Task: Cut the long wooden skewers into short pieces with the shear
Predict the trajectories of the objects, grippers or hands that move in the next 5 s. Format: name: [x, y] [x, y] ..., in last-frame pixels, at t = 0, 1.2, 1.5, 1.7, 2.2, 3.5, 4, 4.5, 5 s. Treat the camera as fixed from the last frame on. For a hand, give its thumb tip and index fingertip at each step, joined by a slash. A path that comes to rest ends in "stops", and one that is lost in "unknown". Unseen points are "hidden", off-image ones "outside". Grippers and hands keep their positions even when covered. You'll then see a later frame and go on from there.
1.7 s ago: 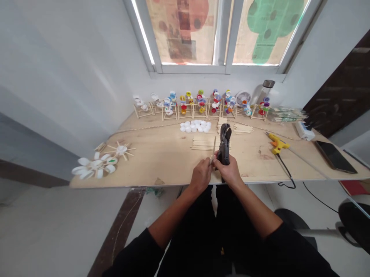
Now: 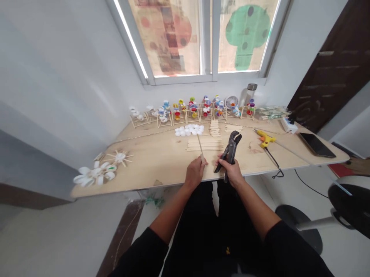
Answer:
black shears: [231, 149] [220, 159] [218, 170] [218, 172] [220, 175] [220, 176] stops
long wooden skewer: [201, 148] [199, 146] [203, 152] [207, 157] [212, 159] [211, 164] [212, 165] [211, 168] [214, 164]
short wooden sticks: [202, 158] [195, 157] [197, 160] [200, 164] [204, 165] [199, 164] [200, 162] [174, 148] [208, 174]
left hand: [205, 163]/[207, 164] [196, 163]/[197, 170] [194, 167]/[196, 173] [195, 170]/[194, 175] [199, 172]/[197, 176] [199, 170]/[192, 173] [196, 166]/[190, 174] [178, 154]/[180, 151] [205, 164]/[208, 163]
right hand: [218, 159]/[219, 156] [215, 172]/[214, 172] [214, 184]/[211, 180] [215, 186]/[213, 182] [219, 186]/[216, 183] [218, 187]/[218, 189] stops

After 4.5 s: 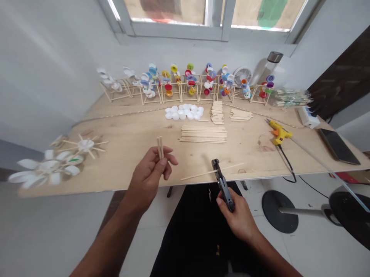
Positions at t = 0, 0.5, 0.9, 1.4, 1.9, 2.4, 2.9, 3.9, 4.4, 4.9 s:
long wooden skewer: [213, 172] [218, 170] [221, 168] [222, 170] [221, 170] [222, 170] [223, 172] [224, 177] [223, 176] [224, 171]
short wooden sticks: [160, 148] [211, 189] [216, 185] [217, 186] [218, 185] [218, 185] [218, 188] [211, 185] [208, 175] [212, 181]
left hand: [167, 159]/[171, 153] [207, 175]/[210, 170] [207, 177]/[210, 172] [208, 177]/[212, 174] [209, 174]/[212, 175] [211, 172]/[212, 175] [210, 175]/[212, 174] [209, 180]/[214, 183] [214, 176]/[214, 186] [211, 174]/[213, 178]
right hand: [220, 200]/[220, 203] [220, 200]/[220, 203] [220, 198]/[221, 202] [220, 200]/[222, 204] [220, 198]/[221, 203] [220, 199]/[222, 204] [220, 198]/[219, 200] [223, 205]/[226, 207] [223, 207]/[226, 207] [222, 200]/[225, 205]

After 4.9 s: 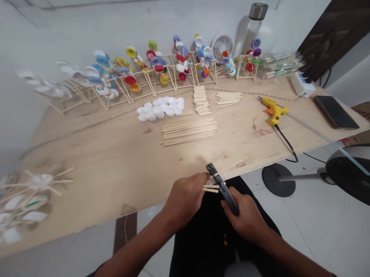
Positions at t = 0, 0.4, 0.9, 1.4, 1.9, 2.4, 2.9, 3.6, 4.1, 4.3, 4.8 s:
short wooden sticks: [210, 189] [215, 189] [214, 187] [211, 190] [205, 185] [217, 190] [216, 190] [215, 192] [207, 187] [203, 184] [214, 192]
left hand: [207, 182]/[211, 184] [204, 178]/[207, 173] [203, 175]/[205, 170] [203, 189]/[209, 187] [215, 188]/[217, 197] [206, 183]/[210, 179] [205, 181]/[208, 178] [205, 187]/[212, 180] [213, 189]/[216, 196] [215, 187]/[215, 200] [207, 185]/[211, 177]
right hand: [225, 203]/[229, 207] [223, 201]/[228, 206] [220, 196]/[221, 200] [223, 206]/[226, 208] [227, 209]/[230, 211] [225, 204]/[229, 208] [224, 201]/[226, 206] [226, 208]/[229, 210] [227, 209]/[231, 210] [227, 210]/[231, 211] [224, 204]/[229, 208]

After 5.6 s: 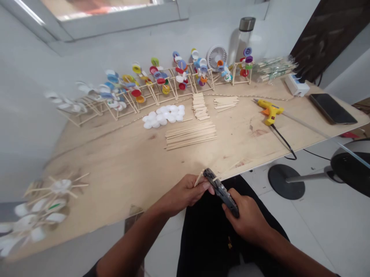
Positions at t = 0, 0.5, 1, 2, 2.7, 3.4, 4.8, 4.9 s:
black shears: [221, 191] [220, 186] [221, 192] [218, 186] [218, 185] [217, 185] [215, 181] [215, 180]
long wooden skewer: [220, 176] [219, 171] [220, 178] [216, 173] [216, 171] [216, 171] [219, 162] [211, 151]
short wooden sticks: [199, 178] [211, 189] [198, 181] [195, 174] [201, 180] [197, 176] [196, 173] [196, 173]
left hand: [210, 184]/[212, 196] [205, 184]/[210, 181] [209, 186]/[213, 197] [206, 180]/[209, 194] [206, 181]/[206, 191] [205, 181]/[203, 193] [204, 176]/[208, 184] [204, 176]/[208, 184]
right hand: [226, 207]/[230, 208] [223, 201]/[227, 205] [227, 208]/[230, 208] [225, 202]/[227, 203] [223, 201]/[224, 200] [223, 201]/[226, 201] [219, 196]/[223, 200] [220, 195]/[224, 199]

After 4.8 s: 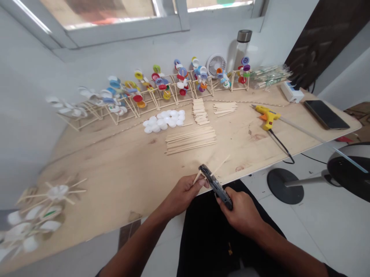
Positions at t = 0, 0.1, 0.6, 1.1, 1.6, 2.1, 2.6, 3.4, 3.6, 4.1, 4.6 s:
black shears: [216, 185] [216, 185] [229, 189] [237, 187] [239, 187] [241, 187] [240, 188] [235, 191] stops
long wooden skewer: [220, 166] [212, 156] [212, 156] [212, 156] [216, 155] [219, 154] [213, 154] [229, 147] [227, 148] [226, 151] [225, 148]
short wooden sticks: [197, 177] [197, 177] [201, 163] [209, 148] [212, 153] [218, 151] [208, 141] [218, 137] [216, 137] [214, 140] [212, 140]
left hand: [206, 180]/[209, 188] [206, 180]/[209, 188] [202, 164]/[202, 167] [208, 151]/[207, 153] [211, 157]/[209, 160] [213, 157]/[209, 157] [218, 150]/[212, 151] [232, 147]/[225, 149] [231, 146]/[223, 151] [231, 148]/[224, 151] [229, 149]/[222, 153]
right hand: [220, 201]/[225, 204] [221, 199]/[225, 204] [231, 205]/[235, 208] [238, 204]/[241, 208] [241, 203]/[243, 207] [243, 202]/[245, 206] [241, 203]/[244, 207] stops

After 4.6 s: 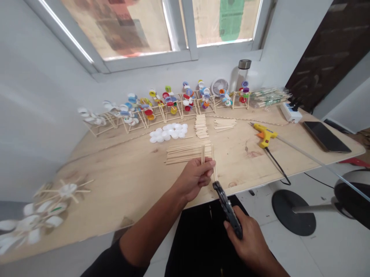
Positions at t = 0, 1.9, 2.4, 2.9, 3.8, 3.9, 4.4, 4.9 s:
black shears: [228, 208] hidden hidden [236, 206] [232, 202] [232, 199] [228, 191] [225, 189]
long wooden skewer: [214, 163] [229, 129] [229, 128] hidden hidden hidden hidden hidden
short wooden sticks: [203, 155] [224, 126] [225, 126] [201, 149] [183, 156] [180, 159] [169, 166] [169, 169]
long wooden skewer: hidden hidden hidden hidden hidden [182, 154] [166, 159] [165, 160]
left hand: [217, 164]/[212, 168] [225, 127]/[223, 129] [226, 127]/[225, 129] [203, 151]/[203, 154] [180, 164]/[184, 164] [178, 162]/[181, 164] [174, 171]/[179, 169] [176, 172]/[179, 171]

